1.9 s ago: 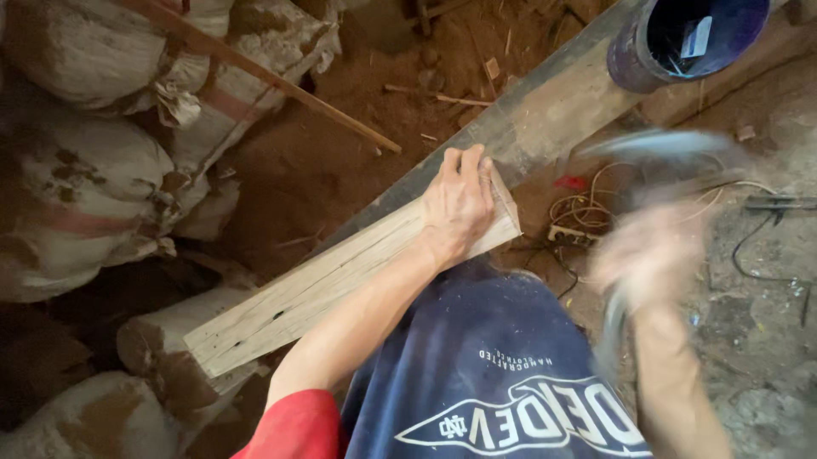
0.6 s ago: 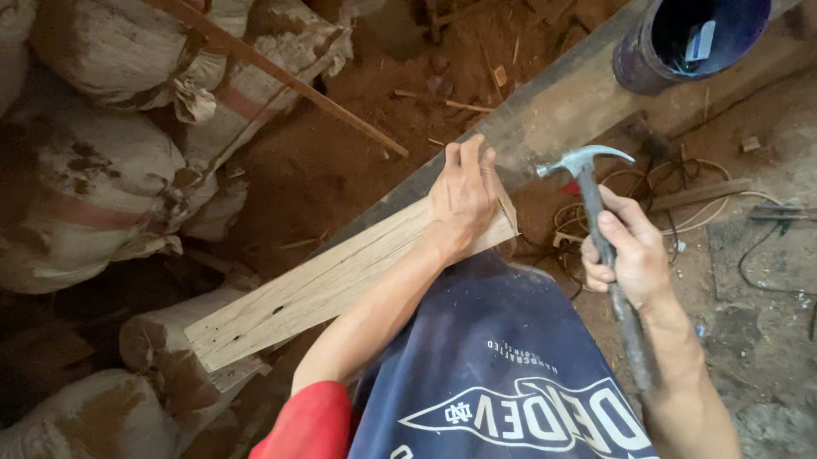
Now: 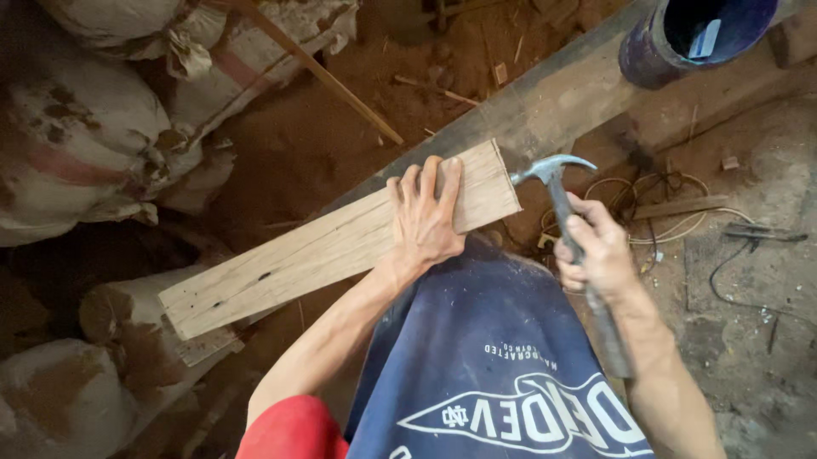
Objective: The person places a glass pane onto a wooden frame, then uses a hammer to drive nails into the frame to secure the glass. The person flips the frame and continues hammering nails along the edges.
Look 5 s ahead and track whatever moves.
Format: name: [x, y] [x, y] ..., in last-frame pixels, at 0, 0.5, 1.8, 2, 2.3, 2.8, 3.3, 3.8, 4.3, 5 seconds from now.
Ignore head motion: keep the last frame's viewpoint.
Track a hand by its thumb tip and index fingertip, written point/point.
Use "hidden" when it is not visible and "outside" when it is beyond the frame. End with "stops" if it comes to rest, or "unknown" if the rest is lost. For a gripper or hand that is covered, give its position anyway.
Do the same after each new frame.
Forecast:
long wooden frame with glass pane: [345, 244] [344, 241] [334, 244] [327, 245] [322, 249] [327, 264] [333, 228] [339, 245] [339, 254] [337, 241]
claw hammer: [574, 242] [585, 228] [601, 213] [565, 225] [567, 218] [576, 126] [585, 125] stops
left hand: [452, 228]/[456, 161] [456, 229]/[459, 158] [457, 229]/[459, 153] [451, 230]/[454, 154] [452, 229]/[451, 154] [465, 187]/[437, 170] [296, 204]/[246, 239] [295, 230]/[253, 281] [305, 293]/[278, 323] [291, 259]/[258, 295]
right hand: [601, 209]/[590, 187] [577, 208]/[566, 186] [576, 216]/[581, 181] [535, 228]/[537, 198] [526, 220]/[530, 189] [553, 132]/[560, 106] [516, 121]/[521, 132] [485, 140]/[469, 161] [479, 194]/[470, 157] [474, 153]/[469, 142]

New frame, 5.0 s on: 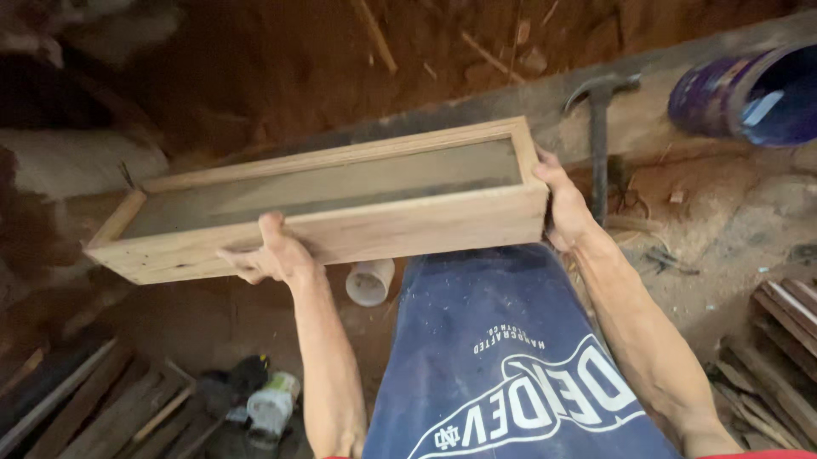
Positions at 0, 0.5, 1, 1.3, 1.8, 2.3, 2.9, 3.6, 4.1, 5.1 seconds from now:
long wooden frame with glass pane: [329, 208] [317, 214] [343, 208] [350, 197] [349, 208] [357, 202] [350, 204] [345, 210] [344, 207] [330, 199]
claw hammer: [599, 150] [599, 150] [599, 150] [599, 150] [599, 150] [599, 150] [599, 150] [621, 145] [645, 180] [642, 200]
small metal nail: hidden hidden hidden hidden [791, 99] [806, 122] [594, 172] [566, 149] [565, 156] [566, 161]
left hand: [276, 217]/[219, 250] [289, 193]/[226, 221] [567, 171]/[564, 136] [548, 165]/[552, 146] [559, 166]/[560, 148] [578, 170]/[570, 149] [572, 165]/[563, 135] [565, 132]/[558, 117] [562, 142]/[566, 124] [563, 142]/[562, 94]
right hand: [539, 163]/[520, 146] [739, 113]/[740, 109] [730, 97]/[747, 88] [730, 97]/[753, 85] [805, 97]/[794, 83] [795, 111]/[806, 93] [601, 155]/[622, 150] [614, 164]/[648, 137] [644, 193]/[636, 183] [632, 219]/[641, 188]

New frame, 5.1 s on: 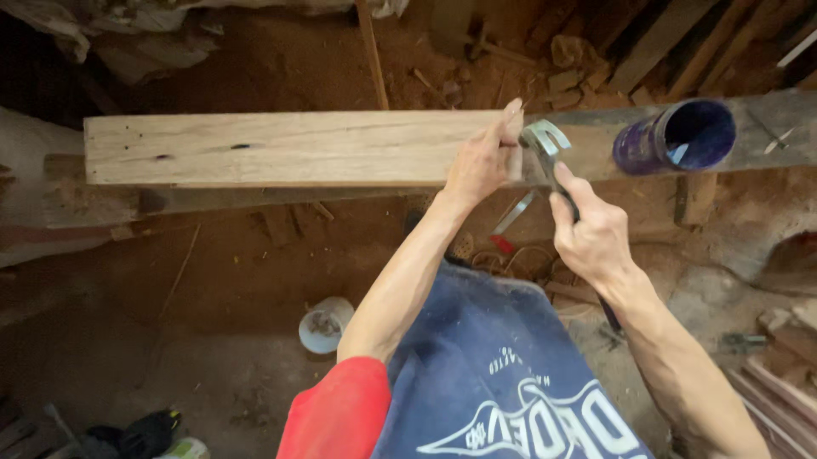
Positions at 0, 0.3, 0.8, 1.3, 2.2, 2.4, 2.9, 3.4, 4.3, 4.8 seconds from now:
claw hammer: [571, 210] [576, 214] [576, 204] [605, 201] [663, 109] [606, 187] [686, 99] [584, 194] [553, 200] [619, 160]
left hand: [513, 155]/[516, 105] [523, 155]/[522, 100] [513, 189]/[480, 110] [512, 185]/[483, 107] [513, 190]/[483, 112] [514, 187]/[484, 108] [514, 187]/[484, 110] [516, 187]/[483, 104] [511, 185]/[482, 105] [509, 184]/[478, 104]
right hand: [560, 204]/[568, 175] [557, 202]/[563, 173] [555, 198]/[563, 169] [563, 199]/[570, 172] [581, 164]/[586, 131] [573, 175]/[575, 145] [567, 171]/[573, 141] [564, 180]/[568, 153] [555, 192]/[567, 174] [554, 177]/[565, 148]

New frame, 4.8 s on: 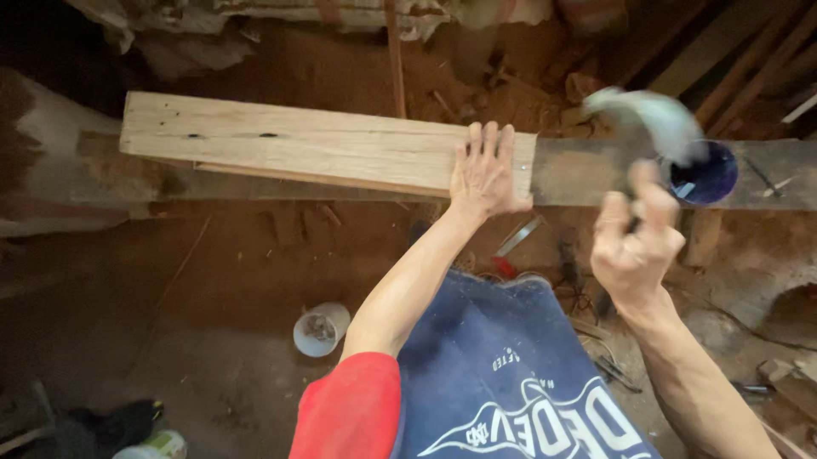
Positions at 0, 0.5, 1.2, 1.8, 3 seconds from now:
long wooden frame with glass pane: [328, 147] [322, 138] [339, 125] [357, 145] [333, 146]
claw hammer: [636, 191] [570, 214] [591, 181] [586, 196] [586, 196]
left hand: [527, 201]/[507, 120] [526, 197]/[508, 117] [522, 171]/[486, 107] [321, 139]/[243, 152] [278, 123]/[241, 164]
right hand: [577, 195]/[592, 169] [567, 206]/[574, 182] [577, 184]/[593, 161] [570, 175]/[575, 172] [542, 156]/[551, 154]

